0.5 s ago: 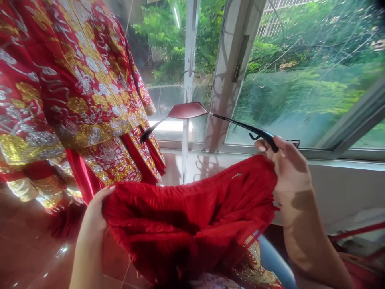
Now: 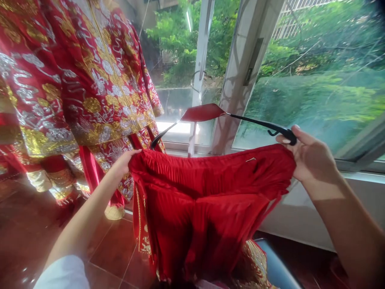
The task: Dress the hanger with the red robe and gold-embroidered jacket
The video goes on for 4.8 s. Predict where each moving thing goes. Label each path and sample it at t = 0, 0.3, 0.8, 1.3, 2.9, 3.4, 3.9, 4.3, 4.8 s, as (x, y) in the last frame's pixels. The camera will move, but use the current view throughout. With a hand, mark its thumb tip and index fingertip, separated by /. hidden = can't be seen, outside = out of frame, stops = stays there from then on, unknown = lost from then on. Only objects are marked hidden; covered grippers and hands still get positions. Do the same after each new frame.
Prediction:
red pleated robe with gold embroidery: (202, 209) (196, 205) (194, 189) (195, 196) (190, 195) (196, 203) (195, 194) (195, 186) (190, 188)
red and black clothes hanger: (203, 113) (200, 113) (197, 112) (195, 113) (193, 115) (194, 115) (192, 114) stops
right hand: (289, 125)/(292, 140) (276, 132)/(278, 146) (268, 137)/(269, 150) (253, 139)/(252, 148) (251, 141)/(251, 152) (250, 143)/(248, 154) (251, 139)/(247, 150) (250, 150)/(247, 138) (248, 137)/(240, 135)

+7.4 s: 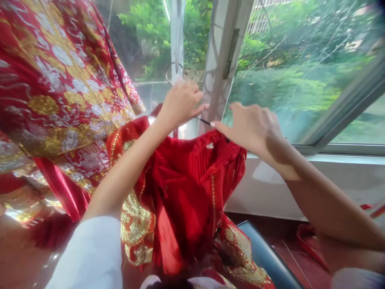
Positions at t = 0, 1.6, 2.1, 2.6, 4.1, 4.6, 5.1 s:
red pleated robe with gold embroidery: (183, 193) (180, 183) (180, 186) hidden (175, 185) (176, 179) (177, 180)
red and black clothes hanger: (160, 111) (160, 111) (160, 111) (186, 110) (175, 111) stops
left hand: (204, 107)/(201, 108) (129, 112)/(140, 127) (159, 99)/(156, 88) (180, 102)/(170, 116) unknown
right hand: (212, 121)/(225, 118) (200, 120)/(203, 129) (212, 116)/(223, 129) unknown

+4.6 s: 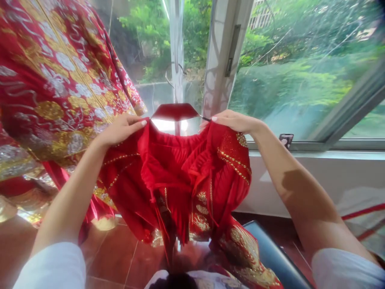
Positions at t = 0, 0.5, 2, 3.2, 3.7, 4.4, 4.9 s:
red pleated robe with gold embroidery: (179, 181) (180, 181) (197, 181) (182, 185) (181, 179) (182, 178) (181, 174)
red and black clothes hanger: (176, 112) (176, 112) (174, 112) (170, 111) (168, 112) (177, 113) (177, 113)
left hand: (148, 125)/(139, 133) (147, 119)/(142, 134) (215, 111)/(208, 115) (204, 110)/(208, 112) (202, 112)/(204, 115) (140, 135)/(143, 118) (136, 125)/(147, 126)
right hand: (211, 118)/(209, 131) (208, 117)/(207, 124) (283, 90)/(276, 91) (202, 164)/(204, 163) unknown

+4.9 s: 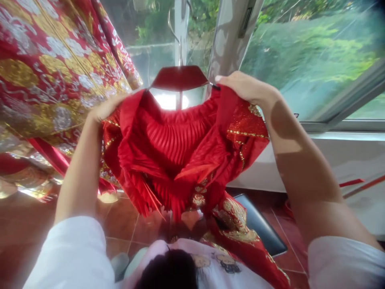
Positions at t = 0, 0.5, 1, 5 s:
left hand: (128, 94)/(142, 98) (155, 183)/(150, 180) (179, 190)/(178, 189) unknown
right hand: (215, 81)/(231, 93) (232, 156)/(226, 155) (177, 188)/(176, 187) (172, 151)/(171, 160)

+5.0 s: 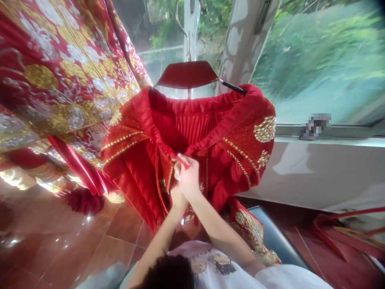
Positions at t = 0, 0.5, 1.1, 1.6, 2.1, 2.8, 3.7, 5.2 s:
red pleated robe with gold embroidery: (189, 149) (190, 151) (185, 159) (187, 151) (194, 149) (194, 148) (193, 147) (195, 144)
right hand: (178, 151)/(176, 161) (180, 187)/(182, 198) (189, 175)/(200, 188) (187, 178)/(193, 190) (182, 181)/(179, 184) (186, 185)/(189, 193) (183, 185)/(182, 191) (191, 183)/(191, 189)

